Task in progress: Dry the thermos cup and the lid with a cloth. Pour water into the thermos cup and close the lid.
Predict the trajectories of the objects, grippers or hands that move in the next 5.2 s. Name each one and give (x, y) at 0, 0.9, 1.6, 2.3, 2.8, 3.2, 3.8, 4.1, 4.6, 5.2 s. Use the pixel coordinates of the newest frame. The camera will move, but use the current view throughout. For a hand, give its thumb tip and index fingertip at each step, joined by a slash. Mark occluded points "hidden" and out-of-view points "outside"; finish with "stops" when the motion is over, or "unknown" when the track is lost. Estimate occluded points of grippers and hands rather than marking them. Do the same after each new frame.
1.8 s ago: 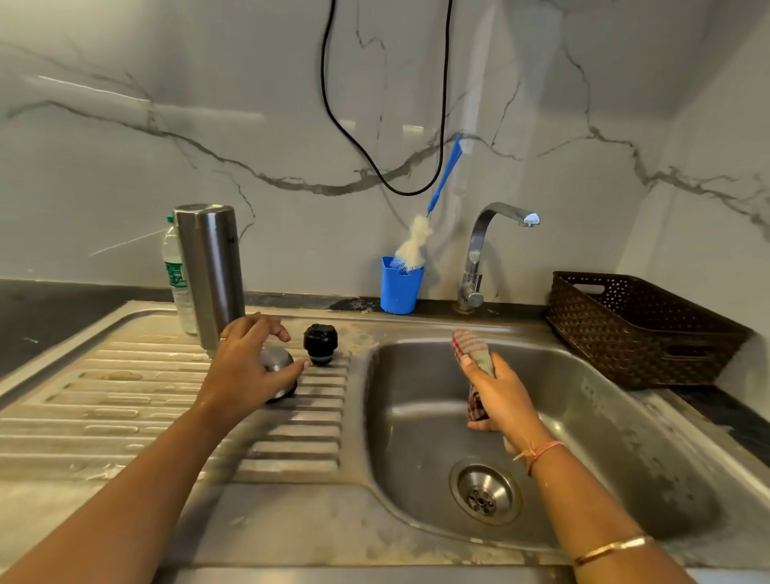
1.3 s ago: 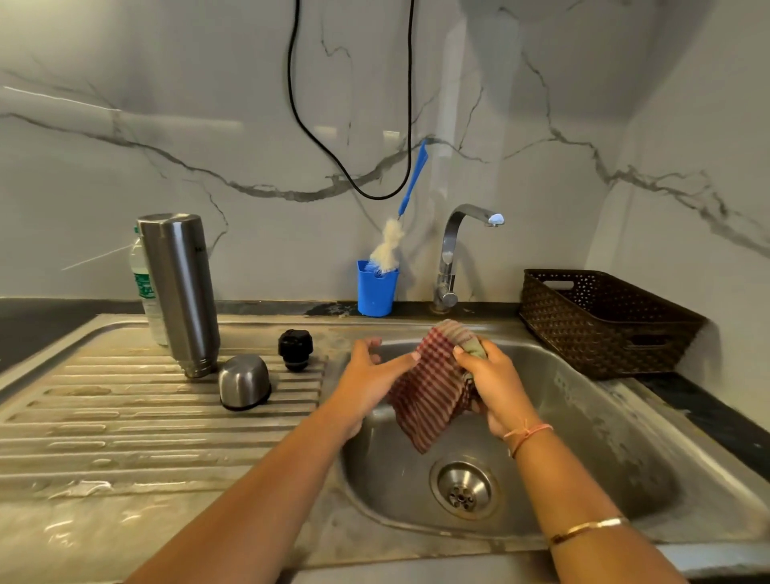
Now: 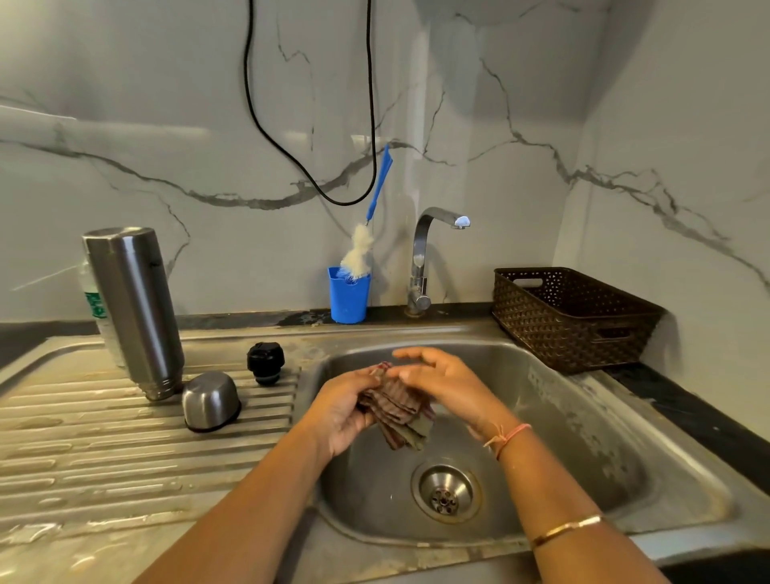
red checked cloth: (397, 407) (511, 281) hidden hidden hidden hidden hidden hidden hidden hidden
stainless steel thermos flask: (136, 311) (136, 311) (136, 311) (136, 311) (136, 311) (136, 311) (140, 313) (72, 321) (236, 414) (285, 367)
left hand: (382, 377)/(395, 372) (393, 401)/(383, 386) (399, 401)/(393, 385) (337, 433)/(347, 389) (128, 395)/(131, 388) (134, 380)/(102, 349) (171, 363)/(136, 329) (129, 380)/(83, 341) (185, 407)/(192, 341) (175, 351)/(152, 293)
right hand: (396, 370)/(388, 351) (516, 274)/(518, 257) (528, 291)/(554, 306) (362, 338)/(373, 362) (343, 355)/(352, 378) (326, 367)/(337, 384) (327, 370)/(339, 387) (325, 369)/(337, 390) (281, 365)/(269, 370) (260, 372)/(302, 322)

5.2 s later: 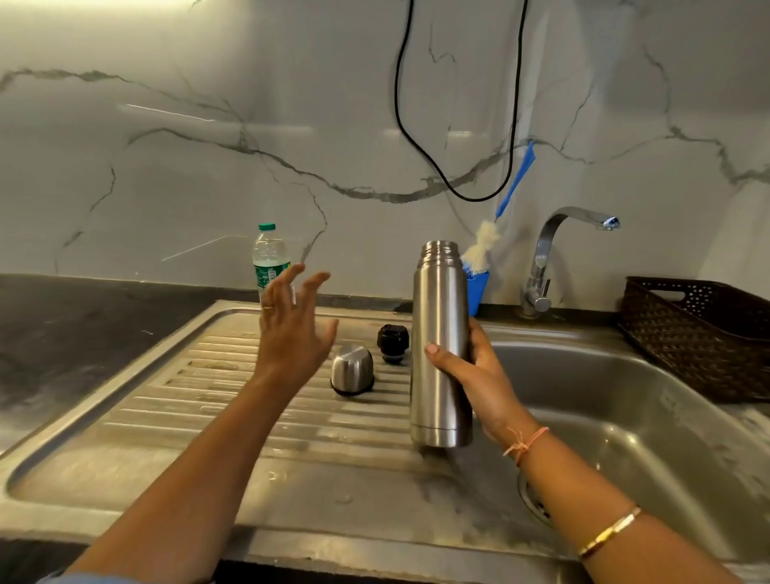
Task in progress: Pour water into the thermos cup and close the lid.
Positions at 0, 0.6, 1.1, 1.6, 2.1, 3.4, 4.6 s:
stainless steel thermos flask: (440, 347) (402, 332) (396, 332) (370, 337) (360, 338) (275, 320) (275, 320)
clear plastic water bottle with green label: (271, 275) (271, 275) (271, 275) (276, 277) (200, 296) (327, 375) (471, 359)
green bottle cap: (267, 226) (267, 226) (267, 226) (269, 227) (185, 229) (321, 281) (473, 280)
left hand: (335, 321)/(325, 270) (242, 327)/(239, 319) (272, 297)/(241, 277) (296, 276)/(261, 268) (226, 288)/(186, 281) (364, 387)/(331, 333) (471, 282)/(480, 260)
right hand: (419, 348)/(448, 309) (363, 354)/(421, 303) (359, 366)/(413, 302) (335, 377)/(394, 303) (328, 374)/(378, 309) (305, 428)/(355, 305) (435, 373)/(468, 335)

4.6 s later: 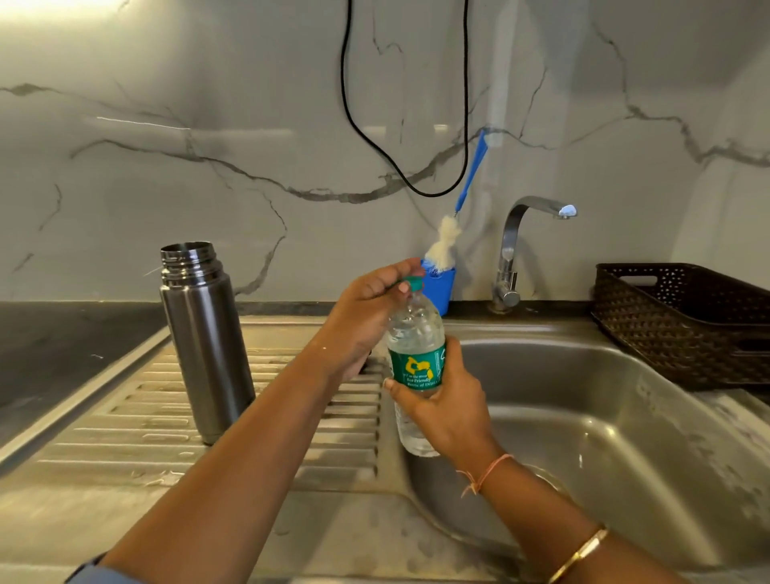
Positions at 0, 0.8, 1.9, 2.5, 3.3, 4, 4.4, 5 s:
stainless steel thermos flask: (207, 343) (207, 343) (207, 343) (258, 354) (464, 406) (461, 415) stops
clear plastic water bottle with green label: (417, 367) (417, 369) (439, 363) (537, 343) (555, 358) (563, 360) (569, 357) (570, 355)
green bottle cap: (413, 283) (363, 261) (149, 451) stops
left hand: (412, 286)/(422, 260) (381, 273)/(367, 244) (180, 444)/(151, 386) (298, 352)/(246, 316) (492, 417)/(457, 373) (488, 418)/(454, 378) (486, 415)/(450, 380) (485, 412)/(450, 379)
right hand: (383, 384)/(417, 340) (388, 385)/(420, 340) (406, 374)/(441, 347) (502, 356)/(540, 329) (546, 383)/(550, 328) (563, 383)/(547, 324) (568, 380)/(554, 323) (569, 382)/(556, 326)

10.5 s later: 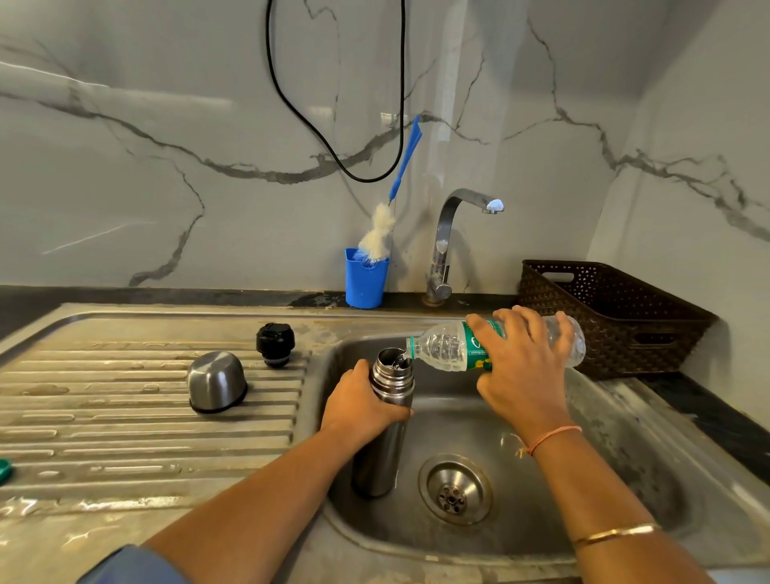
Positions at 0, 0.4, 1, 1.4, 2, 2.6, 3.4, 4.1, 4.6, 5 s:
stainless steel thermos flask: (385, 423) (382, 423) (380, 426) (382, 426) (380, 425) (382, 423) (331, 369) (34, 330) (22, 330) (23, 332)
clear plastic water bottle with green label: (493, 343) (490, 342) (469, 307) (450, 275) (452, 270) (469, 294) (501, 351) (473, 359) (465, 363) (455, 367)
left hand: (413, 415)/(384, 375) (412, 413)/(383, 376) (414, 414)/(383, 376) (414, 412)/(383, 375) (411, 410)/(381, 372) (413, 409)/(382, 373) (368, 326)/(331, 288) (69, 280)/(13, 251) (54, 281)/(11, 261) (27, 435)/outside
right hand: (491, 383)/(480, 325) (497, 383)/(477, 328) (484, 337)/(449, 303) (455, 296)/(433, 278) (453, 290)/(438, 275) (470, 320)/(450, 289) (486, 365)/(499, 319) (453, 383)/(466, 328) (447, 389)/(455, 335) (437, 394)/(444, 336)

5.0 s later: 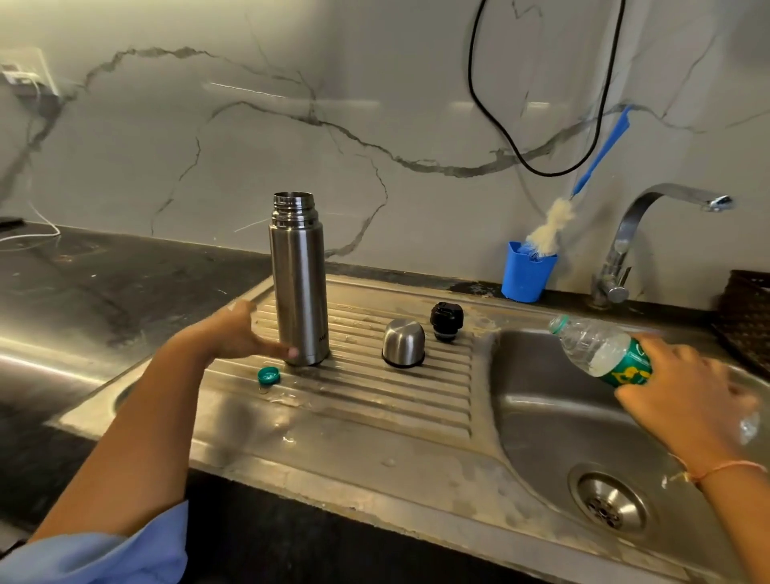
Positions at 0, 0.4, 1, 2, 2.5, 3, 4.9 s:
clear plastic water bottle with green label: (647, 371) (581, 378) (516, 388) (513, 379) (564, 367) (569, 367) hidden
green bottle cap: (268, 376) (265, 385) (436, 314) (451, 309) (538, 265) (540, 270) hidden
left hand: (294, 353)/(254, 304) (285, 388)/(274, 373) (431, 312)/(431, 306) (443, 318)/(451, 297) (528, 262)/(529, 242) (562, 262)/(572, 274) unknown
right hand: (623, 395)/(635, 338) (563, 389)/(562, 329) (492, 397)/(504, 328) (486, 398)/(501, 327) (536, 400)/(530, 342) (535, 395)/(546, 330) (330, 416)/(336, 370)

